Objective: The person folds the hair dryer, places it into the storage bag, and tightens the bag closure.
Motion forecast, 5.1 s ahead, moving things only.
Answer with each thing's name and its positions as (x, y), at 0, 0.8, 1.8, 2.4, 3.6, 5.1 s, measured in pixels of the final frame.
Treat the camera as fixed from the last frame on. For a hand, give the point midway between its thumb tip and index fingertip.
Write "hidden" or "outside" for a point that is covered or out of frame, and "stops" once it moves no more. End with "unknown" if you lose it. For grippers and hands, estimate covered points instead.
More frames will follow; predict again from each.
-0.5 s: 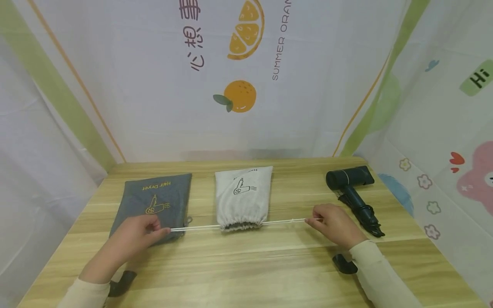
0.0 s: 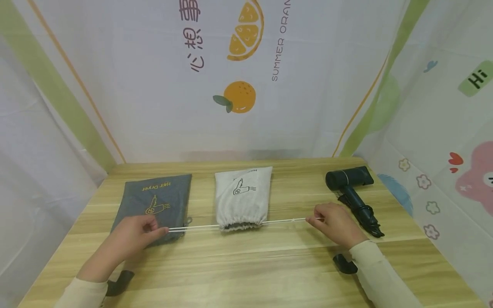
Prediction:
left hand: (157, 234) (154, 235) (150, 234) (146, 232) (146, 234) (158, 222)
right hand: (310, 223) (312, 222) (317, 220) (323, 219) (325, 218) (348, 206)

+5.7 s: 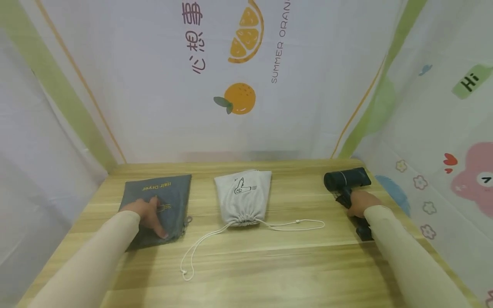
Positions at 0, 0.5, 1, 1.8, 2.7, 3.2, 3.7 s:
right hand: (348, 211) (346, 211) (345, 211) (345, 208) (346, 210) (348, 209) (351, 200)

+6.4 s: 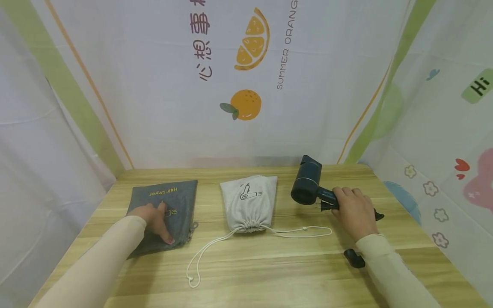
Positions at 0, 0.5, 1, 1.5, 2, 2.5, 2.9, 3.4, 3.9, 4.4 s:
dark blue folding hair dryer: (319, 192) (316, 192) (312, 194) (301, 195) (296, 196) (291, 195) (286, 196) (280, 197) (275, 197) (271, 197)
right hand: (330, 203) (327, 203) (324, 205) (312, 205) (307, 204) (303, 205) (298, 205) (292, 206) (286, 205) (282, 205)

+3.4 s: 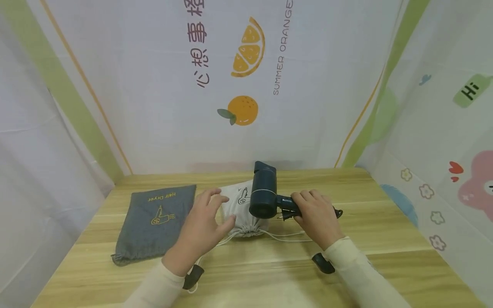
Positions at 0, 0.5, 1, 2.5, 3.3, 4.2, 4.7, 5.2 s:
dark blue folding hair dryer: (277, 201) (272, 200) (267, 201) (257, 204) stops
left hand: (227, 209) (247, 206) (255, 208) (248, 205) stops
right hand: (289, 209) (283, 209) (279, 209) (269, 211) stops

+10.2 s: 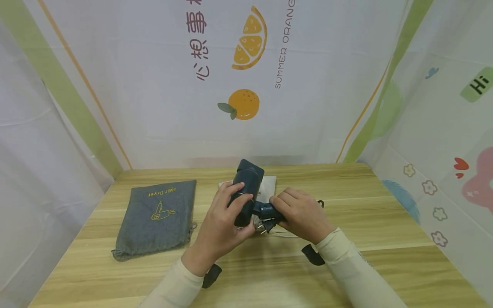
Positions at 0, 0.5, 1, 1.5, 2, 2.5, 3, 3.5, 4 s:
dark blue folding hair dryer: (258, 204) (258, 205) (260, 209) (259, 210) (259, 211) (260, 213) (261, 214) stops
left hand: (248, 208) (248, 209) (247, 212) (246, 213) (246, 215) (248, 219) (249, 221) (247, 223) (247, 225)
right hand: (269, 211) (268, 211) (267, 216) (265, 217) (265, 217) (269, 218) (269, 219) (267, 222) (265, 223)

